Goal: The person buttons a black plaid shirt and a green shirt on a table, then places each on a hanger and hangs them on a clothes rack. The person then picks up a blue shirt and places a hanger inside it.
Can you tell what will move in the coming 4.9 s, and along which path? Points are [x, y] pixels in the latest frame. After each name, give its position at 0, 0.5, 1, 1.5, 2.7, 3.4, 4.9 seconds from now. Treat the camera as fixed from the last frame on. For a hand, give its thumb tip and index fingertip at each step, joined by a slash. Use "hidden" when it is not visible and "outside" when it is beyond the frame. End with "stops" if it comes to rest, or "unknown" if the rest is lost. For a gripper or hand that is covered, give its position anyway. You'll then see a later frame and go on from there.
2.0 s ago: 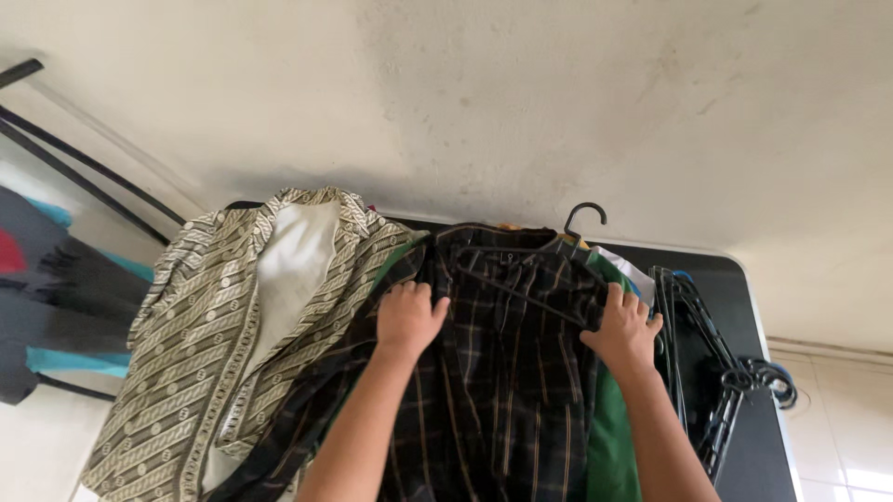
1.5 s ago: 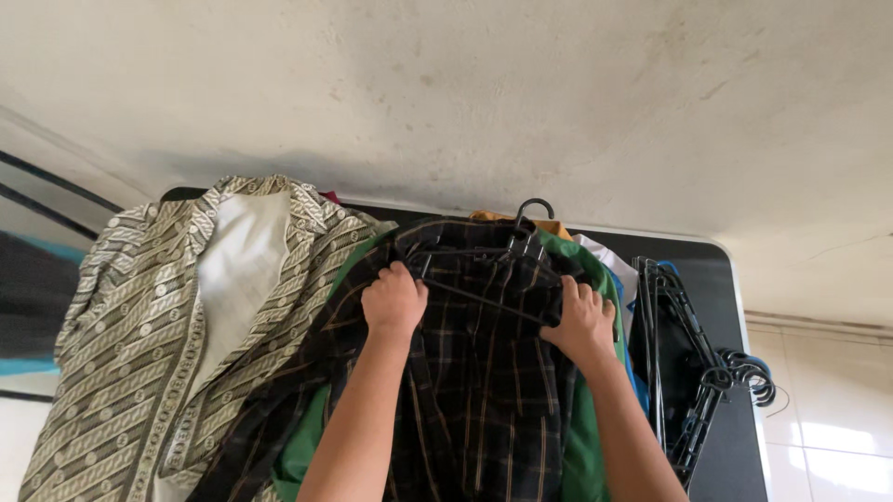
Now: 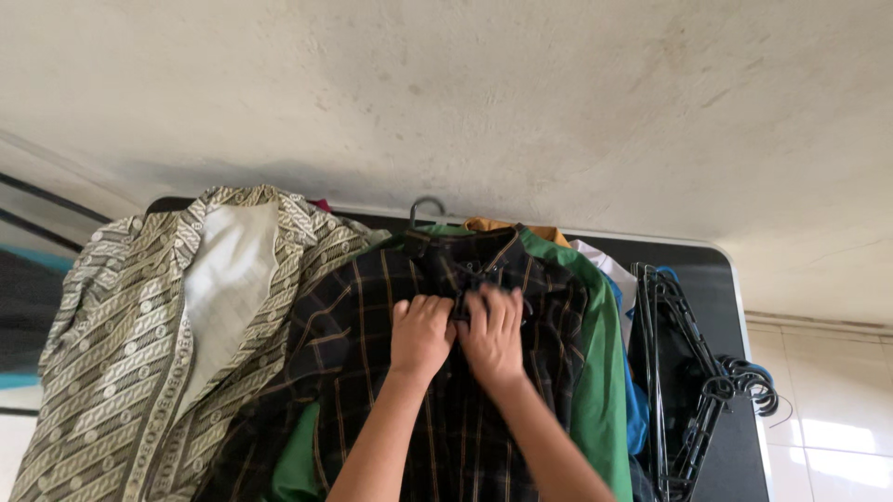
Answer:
black plastic hanger: [453, 272] [450, 281] [453, 272] [460, 220] stops
black plaid shirt: [446, 390] [437, 391] [445, 388] [455, 381] [462, 366] [470, 367] [473, 374]
left hand: [448, 321]/[448, 305] [449, 315]/[446, 298] [450, 312]/[448, 298] [458, 329]/[466, 312] [461, 266]/[464, 259] [491, 261]/[484, 254] [481, 277]/[479, 277]
right hand: [464, 323]/[474, 293] [475, 343]/[467, 317] [546, 301]/[556, 303] [485, 320]/[490, 285] [507, 268]/[529, 250] [498, 271]/[493, 276] [491, 283]/[487, 284]

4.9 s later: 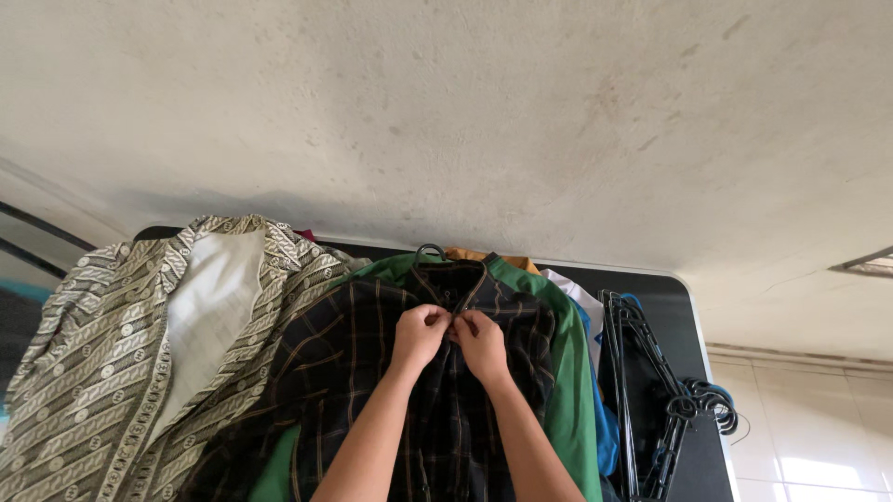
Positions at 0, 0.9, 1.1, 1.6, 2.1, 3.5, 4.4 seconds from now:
black plaid shirt: [440, 411] [425, 421] [422, 423] [419, 425] [421, 432] [416, 429] [413, 429]
left hand: [447, 314]/[446, 315] [437, 321]/[432, 322] [435, 319]/[430, 317] [433, 295]/[427, 292] [418, 376]/[416, 363] [429, 353]/[429, 348] [436, 359]/[438, 355]
right hand: [458, 320]/[454, 321] [447, 328]/[449, 326] [446, 325]/[448, 323] [438, 331]/[448, 327] [470, 337]/[477, 333] [442, 363]/[452, 359] [444, 352]/[451, 356]

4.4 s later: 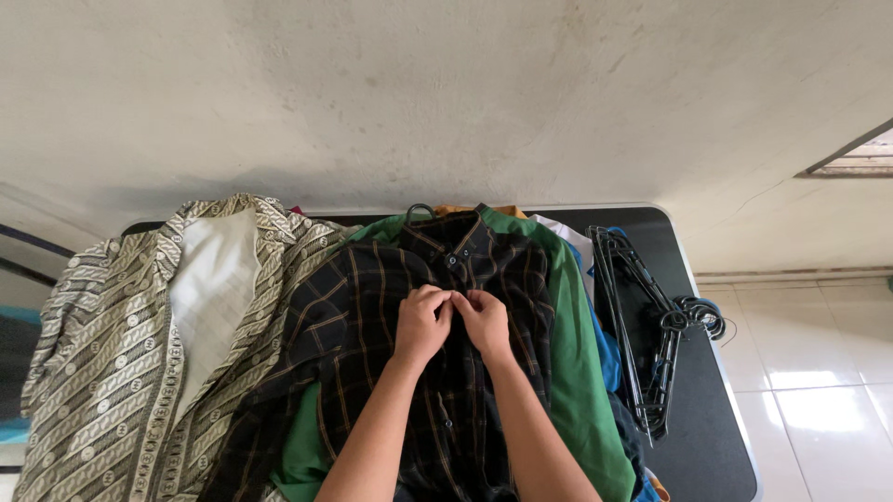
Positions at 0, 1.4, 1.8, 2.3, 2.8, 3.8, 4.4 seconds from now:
left hand: [450, 300]/[451, 296] [456, 287]/[452, 287] [447, 279]/[439, 272] [450, 291]/[439, 278] [451, 286]/[440, 276] [448, 324]/[450, 325] [446, 336]/[447, 333]
right hand: [456, 294]/[462, 299] [461, 302]/[463, 295] [460, 303]/[463, 286] [462, 296]/[457, 299] [460, 308]/[462, 298] [471, 312]/[470, 314] [468, 333]/[470, 334]

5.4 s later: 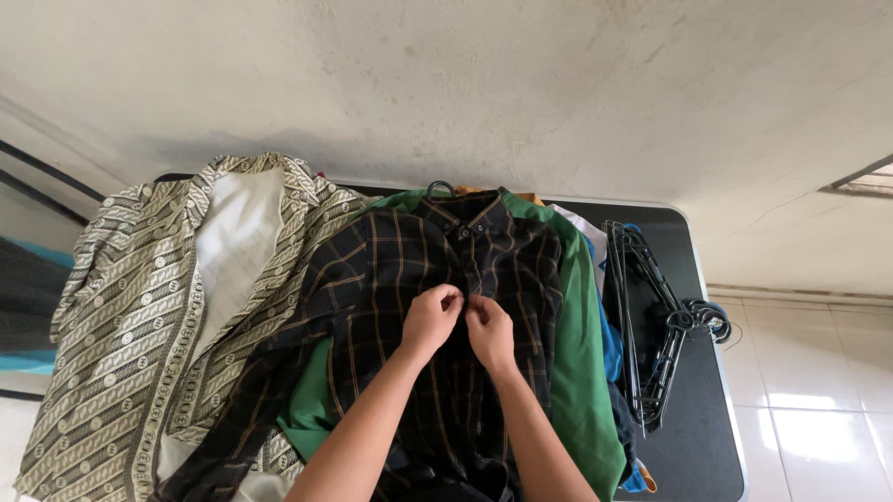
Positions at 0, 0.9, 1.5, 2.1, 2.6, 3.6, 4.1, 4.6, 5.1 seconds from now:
black plaid shirt: [444, 337] [444, 342] [440, 349] [427, 350] [431, 349] [433, 366] [434, 372] [436, 367] [440, 378]
left hand: [460, 299]/[460, 300] [451, 297]/[446, 295] [450, 305]/[439, 310] [422, 365]/[419, 348] [407, 364]/[409, 353] [419, 388]/[409, 383] [438, 449]/[443, 439] [446, 435]/[433, 419] [436, 455]/[432, 441]
right hand: [470, 307]/[472, 297] [459, 306]/[452, 307] [460, 322]/[455, 324] [433, 369]/[444, 348] [424, 376]/[436, 363] [465, 369]/[455, 367] [478, 371]/[471, 368] [460, 415]/[475, 399] [465, 420]/[477, 393]

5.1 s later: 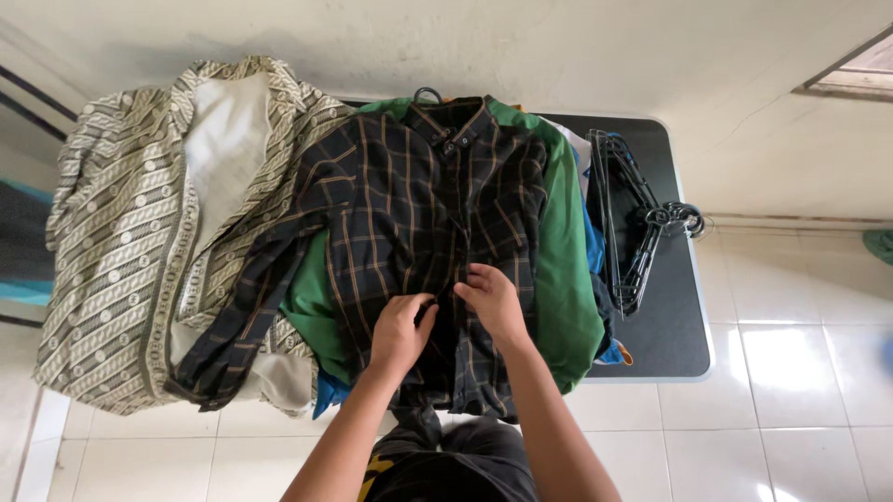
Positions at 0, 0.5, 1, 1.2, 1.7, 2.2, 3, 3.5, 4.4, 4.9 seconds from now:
black plaid shirt: [435, 248] [428, 255] [428, 271] [430, 268] [430, 263] stops
left hand: [435, 311]/[430, 299] [437, 310]/[433, 298] [450, 309]/[444, 299] [451, 310]/[446, 299] [449, 300]/[445, 290] [459, 295]/[457, 303] [443, 293]/[429, 272] [447, 304]/[434, 298] [451, 337]/[434, 330] [443, 351]/[438, 344]
right hand: [460, 286]/[471, 267] [465, 299]/[466, 297] [459, 298]/[467, 297] [457, 302]/[464, 294] [460, 306]/[462, 295] [459, 303]/[464, 297] [451, 302]/[456, 299] [462, 300]/[462, 310] [469, 335]/[484, 327] [476, 356]/[485, 342]

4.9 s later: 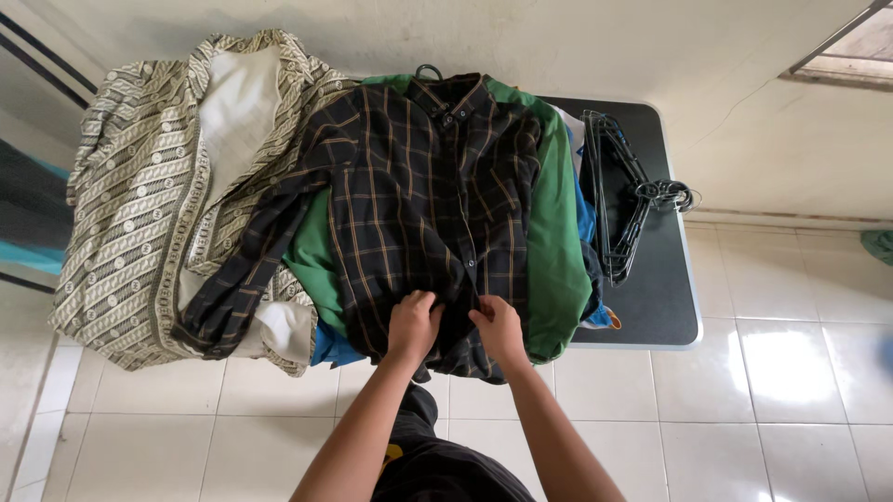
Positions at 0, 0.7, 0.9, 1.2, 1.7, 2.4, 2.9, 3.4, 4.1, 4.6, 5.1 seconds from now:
black plaid shirt: [434, 218] [428, 232] [427, 234] [425, 236] [427, 225] [429, 229] [432, 229] [427, 232] [432, 236] [433, 236] [438, 249]
left hand: [440, 304]/[436, 298] [401, 307]/[391, 299] [418, 325]/[408, 302] [420, 306]/[414, 299] [431, 305]/[429, 303] [448, 307]/[439, 306] [444, 301]/[437, 305] [449, 303]/[442, 301] [453, 358]/[443, 339] [411, 351]/[406, 343] [434, 359]/[431, 349]
right hand: [472, 311]/[481, 299] [456, 319]/[464, 330] [454, 315]/[457, 324] [449, 308]/[446, 313] [440, 303]/[445, 301] [446, 319]/[450, 309] [443, 313]/[447, 314] [455, 306]/[451, 310] [454, 330]/[460, 320] [479, 336]/[486, 332] [449, 345]/[468, 337]

